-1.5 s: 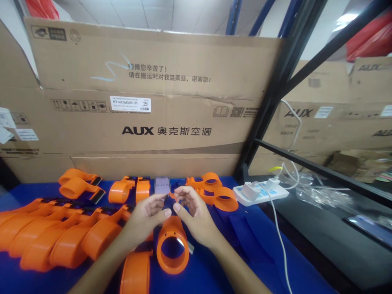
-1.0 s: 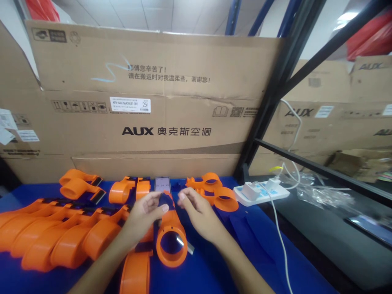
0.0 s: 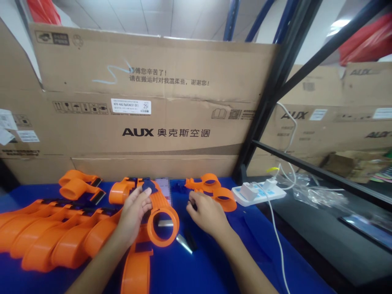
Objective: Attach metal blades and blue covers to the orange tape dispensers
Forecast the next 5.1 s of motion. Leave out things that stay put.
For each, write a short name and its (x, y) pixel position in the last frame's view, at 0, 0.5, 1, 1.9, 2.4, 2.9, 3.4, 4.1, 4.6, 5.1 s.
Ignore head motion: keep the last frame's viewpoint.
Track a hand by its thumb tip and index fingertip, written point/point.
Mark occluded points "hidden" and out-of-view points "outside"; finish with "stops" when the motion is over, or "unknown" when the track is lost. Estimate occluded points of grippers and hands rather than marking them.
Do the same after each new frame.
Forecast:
orange tape dispenser: (160, 216) (166, 219) (174, 230) (173, 225) (176, 221) (167, 199) (170, 195) (165, 198) (176, 221) (175, 194)
translucent blue cover: (195, 207) (186, 200) (183, 195) (178, 198) (181, 198) (178, 204) (175, 208) (173, 206) (175, 201) (172, 179)
left hand: (150, 187)/(147, 189) (155, 191)/(153, 188) (165, 201)/(164, 193) (164, 198)/(161, 190) (166, 202)/(161, 188) (164, 205)/(159, 185) (165, 204)/(156, 192) (164, 202)/(157, 189) (162, 198)/(159, 186) (145, 182)/(151, 189)
right hand: (192, 202)/(192, 206) (200, 184)/(201, 191) (194, 183)/(189, 188) (176, 205)/(175, 190) (176, 204)/(175, 191) (172, 215)/(175, 187) (171, 215)/(171, 193) (170, 216)/(172, 190) (178, 200)/(171, 189) (185, 196)/(187, 178)

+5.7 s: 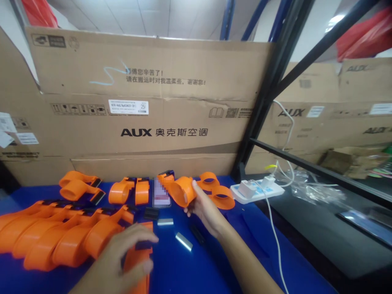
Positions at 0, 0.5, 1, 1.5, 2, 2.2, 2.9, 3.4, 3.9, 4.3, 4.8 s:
orange tape dispenser: (179, 189) (165, 207) (143, 263) (126, 265) stops
orange tape dispenser: (138, 260) (121, 251) (102, 242) (159, 211) (178, 236) (171, 242) (155, 216) (150, 221) (152, 223) (160, 232) (159, 236)
metal blade: (165, 221) (165, 221) (165, 221) (165, 221) (165, 221) (165, 221) (166, 216) (167, 213) (170, 215) (178, 192) (180, 191)
right hand: (193, 179)/(184, 194) (180, 212)/(176, 222) (169, 287)/(149, 263) (177, 208)/(170, 208) (180, 190)/(173, 187) (176, 193)/(169, 191) (174, 216)/(174, 221) (173, 212)/(171, 213) (175, 211)/(174, 212) (181, 192)/(181, 195) (183, 190)/(183, 194)

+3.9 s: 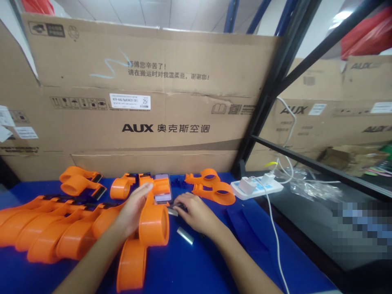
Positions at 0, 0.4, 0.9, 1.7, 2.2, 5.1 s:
orange tape dispenser: (154, 217) (162, 226) (161, 230) (162, 235) (163, 228) hidden
metal blade: (173, 210) (181, 187) (184, 185) (180, 189) (178, 184) hidden
left hand: (155, 185)/(154, 186) (161, 190)/(160, 187) (163, 193)/(162, 187) (165, 195)/(165, 191) (161, 191)/(160, 186) unknown
right hand: (176, 206)/(175, 207) (183, 188)/(182, 191) (185, 186)/(185, 189) (181, 190)/(179, 191) (188, 184)/(188, 186) (172, 211)/(166, 206)

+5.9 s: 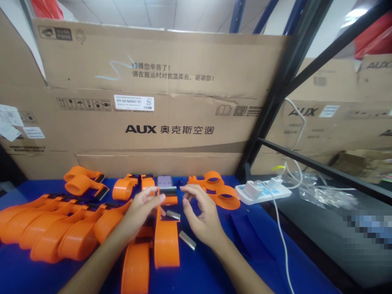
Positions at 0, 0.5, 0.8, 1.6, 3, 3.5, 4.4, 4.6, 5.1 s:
orange tape dispenser: (165, 234) (157, 224) (158, 224) (158, 225) hidden (157, 244) (158, 238) (159, 243) (161, 238)
left hand: (165, 194)/(163, 189) (158, 187)/(158, 189) stops
right hand: (186, 197)/(181, 190) (192, 214)/(195, 213) (190, 202)/(191, 204) (181, 199)/(183, 184) (191, 200)/(186, 196) (189, 199)/(186, 195) (185, 190)/(182, 186) (178, 194)/(175, 186) (181, 193)/(186, 190)

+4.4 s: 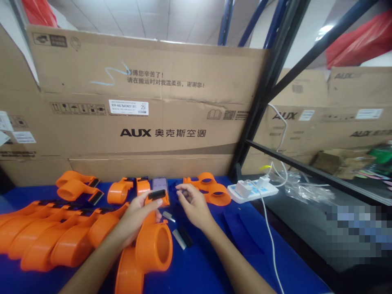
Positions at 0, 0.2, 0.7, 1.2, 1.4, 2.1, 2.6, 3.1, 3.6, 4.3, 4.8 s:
orange tape dispenser: (154, 238) (154, 244) (156, 239) (156, 239) (156, 238) (159, 238) (163, 251) (182, 247) (180, 245) (165, 220) (174, 226)
translucent blue cover: hidden hidden hidden hidden hidden hidden hidden hidden hidden (192, 211) (180, 196)
black plastic blade holder: (157, 194) (159, 198) (156, 196) (155, 195) (155, 195) (155, 195) (161, 202) hidden hidden hidden hidden
small blue plastic cap: (179, 190) (175, 191) (176, 193) (167, 196) (166, 196) (166, 198) (171, 202) (170, 206) (167, 205) (146, 188) (154, 198)
left hand: (163, 199)/(162, 193) (166, 203)/(165, 194) (163, 200)/(162, 193) (163, 199)/(162, 192) (163, 198)/(161, 193) (163, 199)/(162, 193) (170, 207)/(167, 187) (172, 212)/(171, 195) (170, 209)/(170, 197) (148, 186)/(153, 194) (157, 195)/(158, 194)
right hand: (179, 191)/(176, 187) (173, 195)/(170, 187) (175, 194)/(180, 191) (170, 202)/(169, 195) (169, 203)/(169, 199) (170, 204)/(166, 203) (177, 196)/(170, 188) (174, 198)/(174, 195) (170, 199)/(175, 200) (186, 206)/(185, 206) (187, 190)/(185, 187)

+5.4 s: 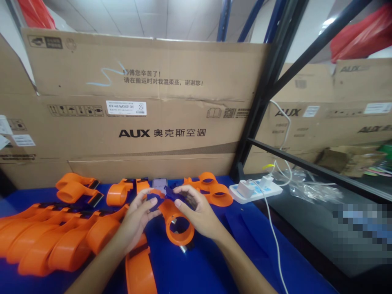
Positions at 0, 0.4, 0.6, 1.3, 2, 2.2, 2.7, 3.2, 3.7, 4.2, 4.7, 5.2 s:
orange tape dispenser: (176, 220) (177, 220) (177, 220) (165, 196) (164, 196) (163, 195) (161, 195) (179, 221) (186, 203) (191, 211) stops
translucent blue cover: (176, 197) (176, 199) (176, 199) (173, 206) (170, 209) (170, 209) (168, 207) (177, 198) (191, 192) (191, 196) (187, 195) (187, 195)
small blue plastic cap: (153, 201) (154, 202) (154, 202) hidden hidden hidden hidden (162, 199) hidden hidden hidden hidden
left hand: (156, 197)/(154, 189) (159, 198)/(155, 189) (158, 198)/(154, 188) (160, 205)/(153, 189) (158, 203)/(149, 194) (158, 203)/(148, 194) (157, 202)/(148, 192) (159, 200)/(160, 195) (153, 191)/(155, 190) (150, 190)/(151, 190) (155, 195)/(157, 196) (159, 199)/(160, 201)
right hand: (176, 199)/(174, 191) (174, 203)/(173, 193) (174, 203)/(172, 194) (169, 216)/(171, 193) (168, 217)/(170, 195) (168, 217)/(170, 195) (168, 218)/(171, 192) (179, 197)/(173, 199) (189, 194)/(185, 187) (194, 194)/(193, 199) (214, 182)/(217, 175) (209, 193)/(214, 182)

